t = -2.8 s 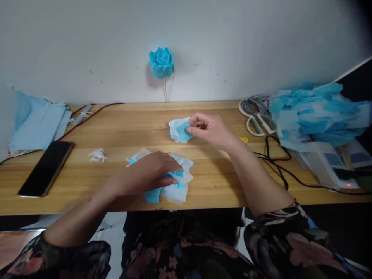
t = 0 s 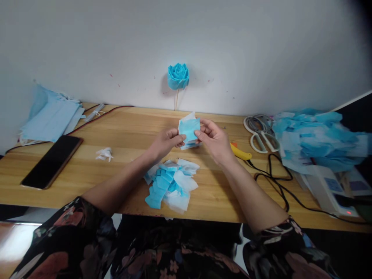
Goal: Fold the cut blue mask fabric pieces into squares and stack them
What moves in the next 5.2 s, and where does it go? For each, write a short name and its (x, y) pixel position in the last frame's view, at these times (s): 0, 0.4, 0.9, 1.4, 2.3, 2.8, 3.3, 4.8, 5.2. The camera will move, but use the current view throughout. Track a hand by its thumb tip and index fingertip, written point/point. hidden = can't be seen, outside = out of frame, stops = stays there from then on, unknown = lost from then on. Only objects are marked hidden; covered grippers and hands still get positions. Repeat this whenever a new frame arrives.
blue and white mask fabric piece: (189, 129) (197, 136) (187, 137) (186, 138) (184, 142) (200, 125) (203, 123) (185, 133) (190, 138)
left hand: (188, 137)/(183, 142) (192, 140)/(185, 147) (181, 121)/(183, 133) (188, 133)/(184, 135) (186, 132)/(183, 137) (176, 122)/(179, 121) (183, 137)/(189, 134) (183, 128)/(183, 130) (186, 131)/(188, 130)
right hand: (193, 131)/(193, 120) (194, 131)/(195, 117) (190, 135)/(191, 119) (188, 137)/(188, 123) (186, 139)/(188, 143) (205, 122)/(205, 127) (208, 120)/(211, 126) (202, 129)/(197, 127) (199, 129)/(198, 130)

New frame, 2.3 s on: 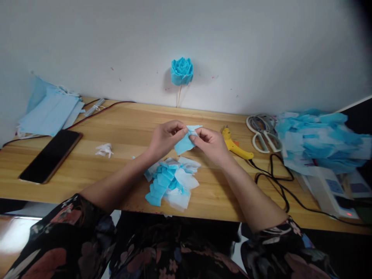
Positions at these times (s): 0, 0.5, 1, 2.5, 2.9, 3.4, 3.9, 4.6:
blue and white mask fabric piece: (186, 139) (203, 122) (206, 120) (188, 131) (192, 136) (210, 121) (202, 125) (192, 125)
left hand: (189, 130)/(185, 135) (178, 119)/(182, 118) (185, 135)/(191, 132) (186, 125)/(186, 127) (189, 128)/(190, 128) (193, 149)/(198, 143) (194, 161)/(196, 151) (193, 163)/(195, 152)
right hand: (188, 137)/(191, 141) (208, 120)/(208, 125) (212, 117)/(214, 124) (205, 126)/(200, 124) (202, 127)/(200, 128) (221, 114)/(222, 117) (211, 118)/(211, 123) (198, 128)/(201, 123)

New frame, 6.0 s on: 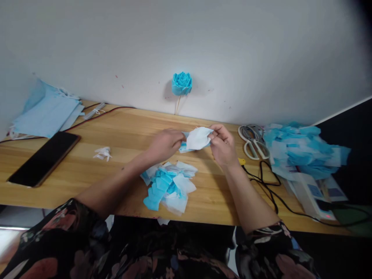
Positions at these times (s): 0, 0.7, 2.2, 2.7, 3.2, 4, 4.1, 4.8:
blue and white mask fabric piece: (198, 138) (186, 144) (196, 133) (188, 131) (186, 138) stops
left hand: (182, 140)/(186, 143) (187, 135)/(185, 140) (187, 158)/(189, 154) (187, 164)/(187, 158) (186, 163)/(186, 158) (179, 142)/(182, 143) stops
right hand: (206, 135)/(208, 132) (192, 142)/(190, 134) (205, 129)/(204, 123) (197, 134)/(195, 130) (199, 141)/(191, 138) (198, 143)/(189, 140) (199, 142)/(190, 140) (198, 138)/(196, 131)

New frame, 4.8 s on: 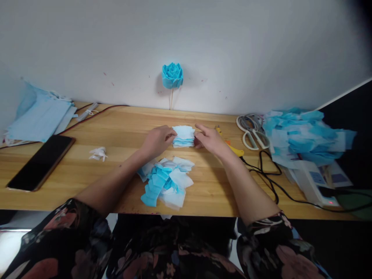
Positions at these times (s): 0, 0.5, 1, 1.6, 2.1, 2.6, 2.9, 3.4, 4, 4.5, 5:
blue and white mask fabric piece: hidden hidden hidden hidden (183, 163) (178, 164) (177, 163) (189, 147) (192, 154) (193, 148) (203, 137)
left hand: (173, 136)/(176, 139) (172, 137)/(178, 136) (172, 140)/(176, 141) (169, 140)/(174, 141) (171, 137)/(173, 137) (178, 137)/(175, 139) (183, 143)/(180, 148) (182, 134)/(193, 134) (183, 163)/(194, 130) (182, 162)/(190, 130) (183, 167)/(194, 136)
right hand: (194, 132)/(193, 125) (190, 134)/(185, 132) (186, 142)/(182, 133) (187, 143)/(182, 134) (190, 138)/(188, 141) (178, 169)/(180, 166) (176, 169)/(179, 170) (187, 140)/(191, 141) (191, 141)/(191, 145) (188, 148)/(184, 134) (200, 132)/(199, 123)

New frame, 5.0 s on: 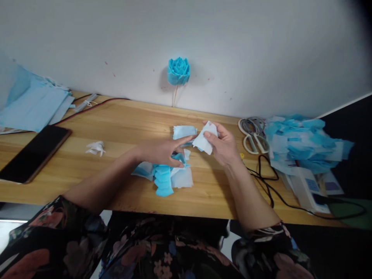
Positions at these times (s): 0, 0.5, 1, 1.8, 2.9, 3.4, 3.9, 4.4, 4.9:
blue and white mask fabric piece: (205, 138) (199, 141) (184, 138) (183, 134) (185, 134) (186, 136) stops
left hand: (183, 168)/(196, 136) (190, 141)/(192, 139) (181, 130)/(180, 131) (183, 128)/(180, 126) (185, 127)/(180, 130) (186, 130)/(181, 132) (187, 127)/(181, 135) (186, 129)/(180, 134) (189, 131)/(183, 137)
right hand: (203, 133)/(203, 123) (196, 136)/(196, 126) (194, 144)/(192, 129) (200, 133)/(195, 127) (202, 133)/(198, 131) (200, 132)/(195, 136) (194, 136)/(195, 140) (194, 137)/(195, 142) (199, 132)/(195, 134)

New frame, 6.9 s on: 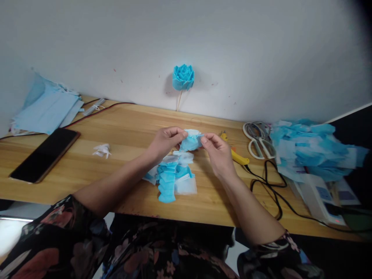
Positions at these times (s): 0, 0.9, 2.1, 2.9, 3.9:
left hand: (192, 133)/(186, 141) (194, 141)/(188, 144) (190, 133)/(187, 126) (191, 138)/(191, 126) (192, 136)/(186, 141)
right hand: (199, 137)/(199, 140) (202, 137)/(201, 142) (196, 140)/(198, 130) (194, 142)/(194, 143) (198, 140)/(197, 142)

